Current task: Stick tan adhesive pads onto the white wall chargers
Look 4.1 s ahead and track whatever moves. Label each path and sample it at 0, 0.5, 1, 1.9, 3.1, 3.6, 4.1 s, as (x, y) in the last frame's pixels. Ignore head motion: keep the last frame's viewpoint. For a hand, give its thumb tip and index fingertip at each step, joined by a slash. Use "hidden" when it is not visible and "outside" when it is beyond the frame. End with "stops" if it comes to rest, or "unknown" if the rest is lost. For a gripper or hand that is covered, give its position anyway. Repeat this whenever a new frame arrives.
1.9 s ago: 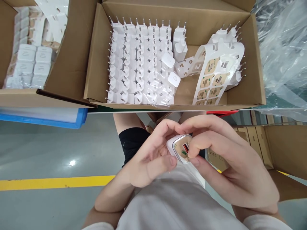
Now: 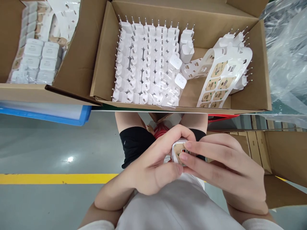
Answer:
white wall charger: (179, 153) (178, 144) (178, 143) (177, 144) (161, 143) (122, 140) (93, 145)
tan adhesive pad backing: (179, 151) (179, 144) (180, 143) (183, 145) (197, 136) hidden hidden
left hand: (191, 172)/(190, 151) (182, 159)/(188, 139) (182, 156)/(188, 139) (186, 157)/(186, 137) (170, 164)/(168, 137) (131, 143)/(125, 134) (100, 149)/(106, 135)
right hand: (186, 162)/(180, 160) (189, 153)/(183, 153) (184, 150)/(184, 154) (187, 149)/(192, 154) (201, 139)/(197, 140) unknown

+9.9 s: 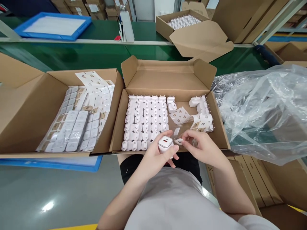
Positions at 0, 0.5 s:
white wall charger: (166, 144) (164, 150)
white charger faceplate: (180, 141) (192, 152)
left hand: (180, 144)/(174, 133) (184, 159)/(171, 147)
right hand: (181, 140)/(184, 145) (193, 153)/(196, 153)

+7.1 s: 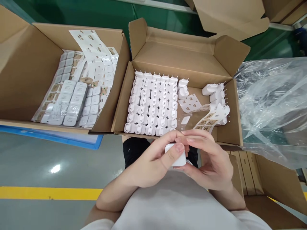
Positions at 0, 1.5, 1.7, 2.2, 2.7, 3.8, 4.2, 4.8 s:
white wall charger: (176, 155) (182, 168) (183, 168) (184, 168) (182, 171) (179, 162) (176, 160) (208, 86)
white charger faceplate: (176, 157) (182, 169) (183, 169) (184, 169) (182, 172) (179, 162) (175, 161) hidden
left hand: (187, 143)/(184, 155) (184, 152)/(197, 161) (183, 148)/(196, 160) (180, 141)/(201, 155) (174, 147)/(201, 161) (202, 177)/(197, 159) (173, 147)/(185, 140) (150, 151)/(171, 134)
right hand: (178, 161)/(183, 141) (183, 169)/(196, 164) (187, 170)/(191, 164) (187, 173)/(181, 156) (189, 174)/(180, 164) (187, 166)/(194, 153) (171, 169)/(173, 150) (201, 96)/(202, 92)

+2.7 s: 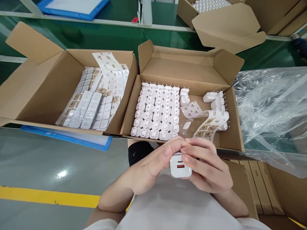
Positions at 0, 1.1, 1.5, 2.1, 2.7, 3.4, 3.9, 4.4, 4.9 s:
white wall charger: (180, 165) (178, 158) (176, 158) (208, 93) hidden hidden hidden hidden hidden
white charger faceplate: (180, 166) (178, 158) (175, 159) hidden hidden hidden hidden hidden hidden
white wall charger: hidden hidden hidden hidden hidden hidden hidden (131, 145) (152, 129)
left hand: (173, 143)/(199, 160) (197, 171)/(195, 157) (173, 146)/(185, 142) (154, 147)/(172, 135) (157, 136)/(163, 138) (153, 152)/(163, 149) unknown
right hand: (187, 169)/(178, 158) (186, 164)/(189, 149) (172, 166)/(173, 148) (202, 103)/(203, 99) (196, 103)/(197, 100) (172, 94)/(176, 100) unknown

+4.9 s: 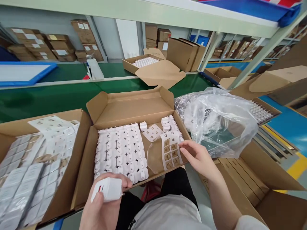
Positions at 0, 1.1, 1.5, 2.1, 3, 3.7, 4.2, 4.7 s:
white wall charger: (107, 190) (100, 209) outside (88, 224) (161, 154) (145, 172) (144, 175) (142, 177)
left hand: (104, 185)/(114, 179) (117, 194)/(115, 199) outside/(95, 229) (113, 205)/(105, 212) (173, 159)/(168, 149) (162, 168)/(153, 170) unknown
right hand: (181, 148)/(177, 147) (152, 160)/(146, 163) (128, 172)/(125, 172) (157, 156)/(151, 157) (174, 145)/(172, 144) (192, 117)/(194, 113) (192, 112)/(194, 108) (201, 152)/(193, 148)

